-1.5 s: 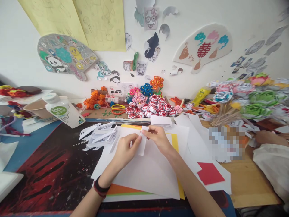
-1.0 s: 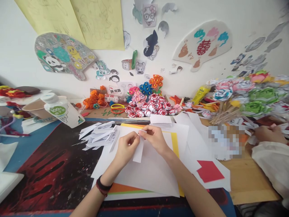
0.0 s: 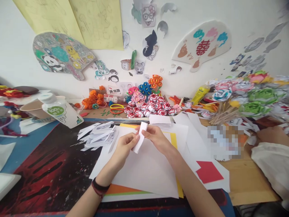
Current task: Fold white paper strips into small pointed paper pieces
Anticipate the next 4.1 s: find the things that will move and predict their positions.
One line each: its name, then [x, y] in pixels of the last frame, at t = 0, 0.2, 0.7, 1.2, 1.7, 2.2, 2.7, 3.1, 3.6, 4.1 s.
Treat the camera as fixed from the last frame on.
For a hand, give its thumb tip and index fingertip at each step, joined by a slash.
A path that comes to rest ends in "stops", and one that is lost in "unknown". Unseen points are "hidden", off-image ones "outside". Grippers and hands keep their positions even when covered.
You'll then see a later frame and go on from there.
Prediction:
white folded paper strip: [140, 137] [141, 135] [139, 136] [135, 140] [137, 140] [138, 141] [140, 145] stops
left hand: [139, 134]/[138, 145] [143, 141]/[140, 138] [135, 134]/[137, 136] [130, 134]/[131, 134] [132, 134]/[135, 130] [133, 133]/[134, 132] [133, 133]/[132, 134] stops
right hand: [142, 130]/[137, 129] [141, 132]/[139, 129] [141, 130]/[137, 132] [133, 136]/[131, 136] [134, 134]/[132, 136] [135, 137]/[133, 140] [135, 139]/[132, 139] [136, 138]/[132, 139] [135, 138]/[136, 143] [135, 138]/[141, 145]

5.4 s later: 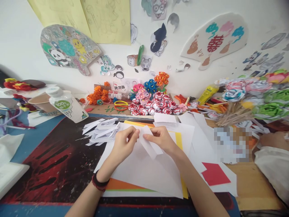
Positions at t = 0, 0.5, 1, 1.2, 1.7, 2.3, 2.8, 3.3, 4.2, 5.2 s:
white folded paper strip: [149, 142] [150, 142] [144, 125] [147, 124] [148, 125] [144, 123] [145, 122] [144, 123] [143, 123] [146, 122]
left hand: [139, 131]/[136, 141] [138, 131]/[136, 139] [136, 127]/[134, 129] [137, 128]/[134, 130] [140, 132]/[139, 135] [138, 130]/[138, 136] [140, 131]/[140, 135] [140, 131]/[140, 135] [136, 135]/[142, 137] [140, 131]/[137, 135]
right hand: [144, 136]/[151, 142] [143, 137]/[156, 141] [148, 129]/[147, 119] [148, 127]/[148, 123] [144, 132]/[146, 136] [147, 129]/[147, 136] [145, 130]/[145, 138] [148, 126]/[146, 139] [146, 133]/[147, 138] [143, 134]/[139, 132]

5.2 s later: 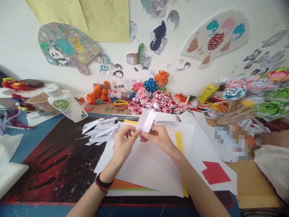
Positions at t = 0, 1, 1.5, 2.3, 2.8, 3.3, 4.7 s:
white folded paper strip: [146, 121] [147, 123] [149, 122] [151, 121] [149, 123] [151, 126] [142, 137]
left hand: [140, 130]/[137, 134] [139, 130]/[138, 135] [143, 133]/[141, 140] [144, 134]/[143, 142] [142, 132]/[140, 141] [142, 134]/[141, 143] [137, 133]/[140, 128]
right hand: [143, 133]/[139, 131] [144, 134]/[143, 135] [146, 132]/[145, 134] [147, 132]/[147, 133] [145, 133]/[144, 134] [148, 128]/[150, 131] [140, 135]/[143, 142]

